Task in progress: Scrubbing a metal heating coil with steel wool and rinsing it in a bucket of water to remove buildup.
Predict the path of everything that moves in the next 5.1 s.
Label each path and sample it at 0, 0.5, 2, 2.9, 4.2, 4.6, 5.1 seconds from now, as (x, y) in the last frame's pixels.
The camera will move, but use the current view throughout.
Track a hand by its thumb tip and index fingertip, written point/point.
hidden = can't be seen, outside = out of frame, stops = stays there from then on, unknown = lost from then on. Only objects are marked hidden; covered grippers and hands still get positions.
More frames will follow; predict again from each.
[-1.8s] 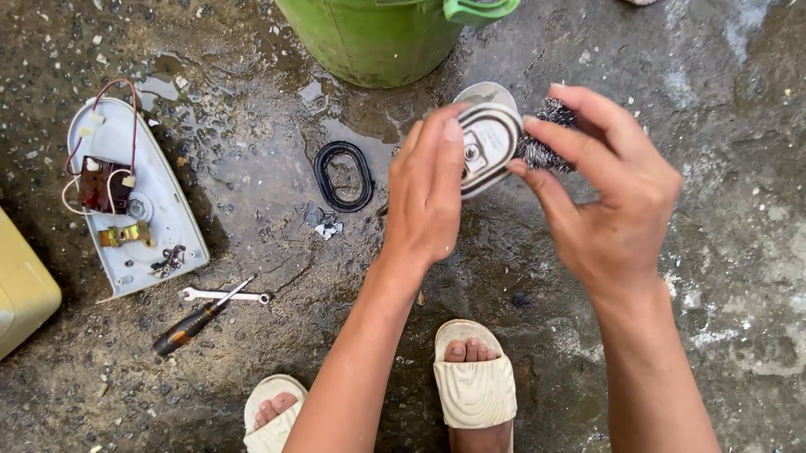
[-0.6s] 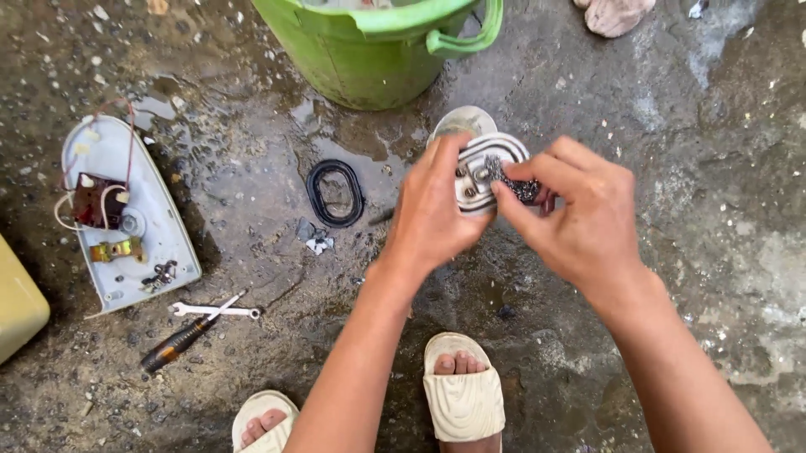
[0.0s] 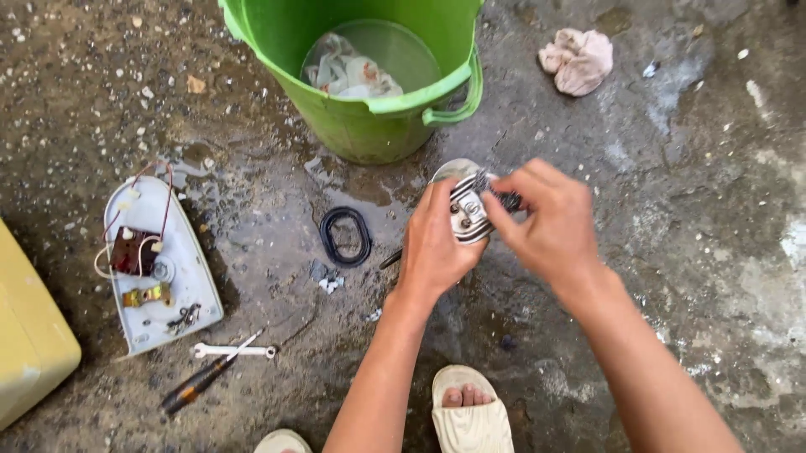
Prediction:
metal heating coil with oval flange: (465, 211) (458, 217) (404, 240) (419, 211) (409, 214) (413, 212) (402, 217)
steel wool scrubber: (501, 195) (493, 192) (475, 253) (411, 227) hidden hidden hidden
left hand: (475, 228)/(460, 179) (475, 226)/(455, 178) (365, 271)/(356, 275) (427, 279)/(386, 253) (425, 277)/(398, 259) stops
right hand: (487, 199)/(497, 197) (484, 196)/(493, 193) (472, 262)/(473, 250) (405, 230)/(403, 219) (402, 209)/(414, 215) (399, 237)/(415, 246) (403, 212)/(418, 218)

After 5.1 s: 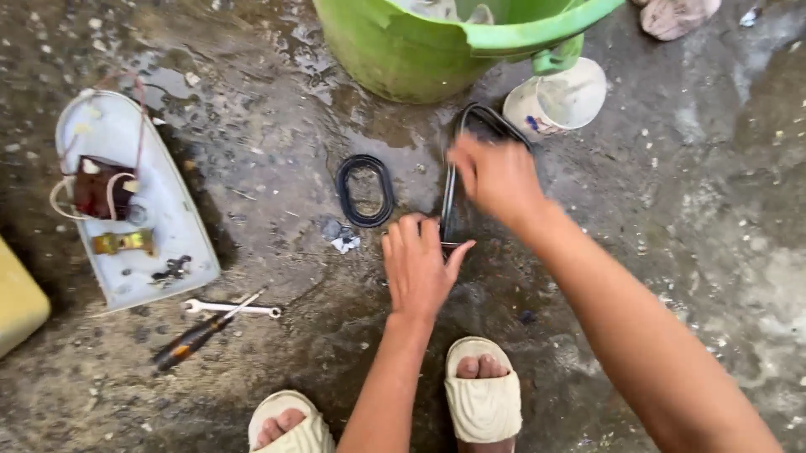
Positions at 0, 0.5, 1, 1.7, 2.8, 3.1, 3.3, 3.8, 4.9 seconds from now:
metal heating coil with oval flange: (457, 174) (465, 167) (463, 165) (461, 167) (470, 172) (472, 170) (483, 171) (504, 201) (503, 216)
steel wool scrubber: hidden hidden hidden hidden hidden hidden (492, 224) (507, 239) (548, 247)
left hand: (477, 247)/(442, 227) (471, 246)/(439, 224) (469, 244)/(438, 225) (473, 243)/(438, 229) (469, 246)/(437, 229) (471, 245)/(437, 226) (473, 249)/(442, 228) (470, 262)/(449, 247) (441, 281)/(439, 261)
right hand: (460, 168)/(476, 177) (456, 186)/(468, 198) (452, 186)/(468, 194) (458, 166)/(467, 175) (453, 198)/(463, 201) (456, 186)/(462, 189) (486, 223)/(483, 217) (533, 232)/(510, 218) (578, 229)/(534, 250)

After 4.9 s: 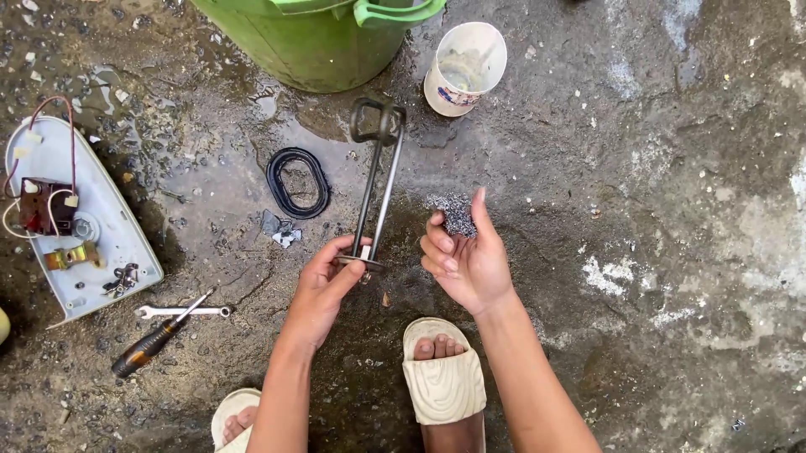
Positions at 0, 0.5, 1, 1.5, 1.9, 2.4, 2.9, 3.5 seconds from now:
steel wool scrubber: (455, 214) (446, 233) (461, 242) (474, 258) (414, 205) (393, 208) (410, 176) outside
green plastic bucket: (315, 35) (315, 35) (315, 35) (315, 35) (315, 35) (315, 35) (315, 35) outside
left hand: (361, 261)/(366, 244) (400, 243)/(369, 203) (429, 243)/(444, 217) (444, 261)/(454, 238) (389, 217)/(376, 190) (377, 207)/(375, 199) (375, 195)/(376, 178) outside
right hand: (483, 193)/(439, 217) (489, 191)/(437, 232) (494, 195)/(480, 208) (516, 200)/(497, 205) (442, 220)/(439, 184) (393, 237)/(393, 219) (399, 222)/(405, 147) outside

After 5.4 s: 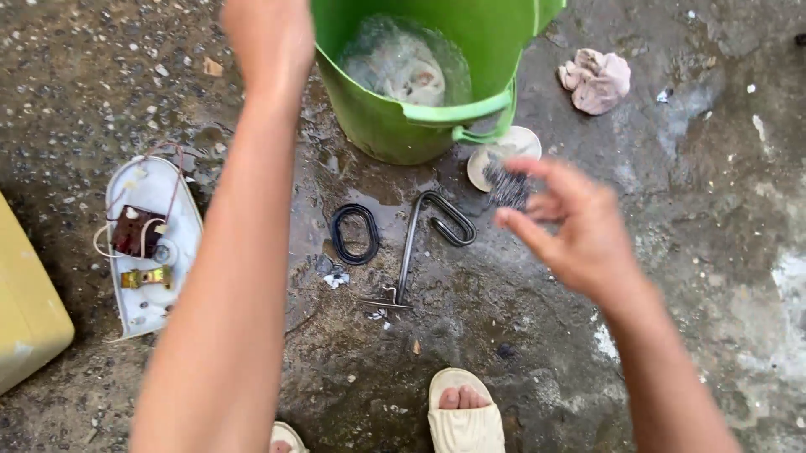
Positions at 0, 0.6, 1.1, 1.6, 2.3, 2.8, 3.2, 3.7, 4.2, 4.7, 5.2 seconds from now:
metal heating coil with oval flange: (417, 245) (417, 245) (471, 235) (465, 240) (466, 236) (463, 244) stops
steel wool scrubber: (508, 187) (487, 235) (481, 228) (480, 229) (478, 227) (475, 228) (475, 231) (482, 242) (477, 226) stops
right hand: (502, 214)/(500, 164) (481, 238)/(487, 225) (479, 234)/(483, 216) (474, 232)/(482, 227) (474, 232)/(480, 227) (476, 227)/(480, 226) (474, 230)/(479, 228) (480, 245)/(483, 243) (470, 223)/(475, 220) (472, 229)/(478, 229) (479, 225)/(483, 228)

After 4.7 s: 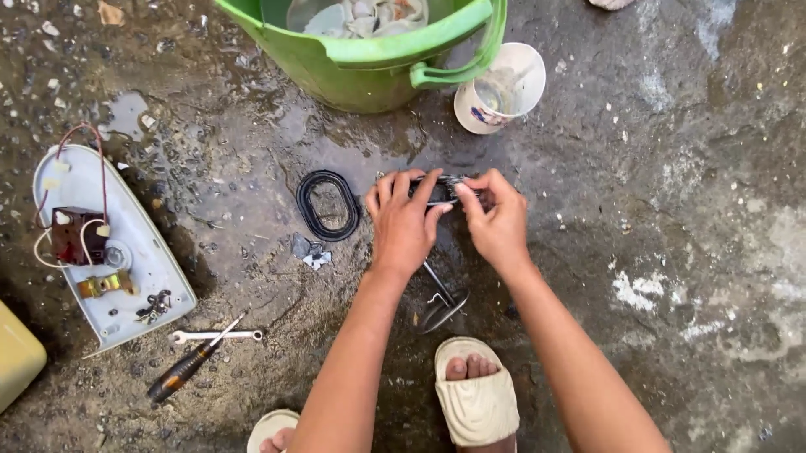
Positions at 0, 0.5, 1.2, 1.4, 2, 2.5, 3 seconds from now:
metal heating coil with oval flange: (426, 239) (426, 241) (426, 239) (424, 236) (426, 240) (416, 251) (409, 210)
steel wool scrubber: (462, 187) (466, 186) (463, 189) (460, 182) (458, 175) (478, 204) (478, 216)
left hand: (445, 208)/(440, 176) (447, 209)/(438, 176) (445, 207)/(438, 175) (444, 206)/(437, 175) (446, 208)/(435, 174) (432, 211)/(457, 197) (449, 192)/(449, 155)
right hand: (458, 193)/(465, 193) (467, 188)/(471, 190) (462, 187)/(466, 189) (458, 188)/(465, 191) (450, 175)/(459, 174) (483, 210)/(487, 200) (476, 223)/(479, 206)

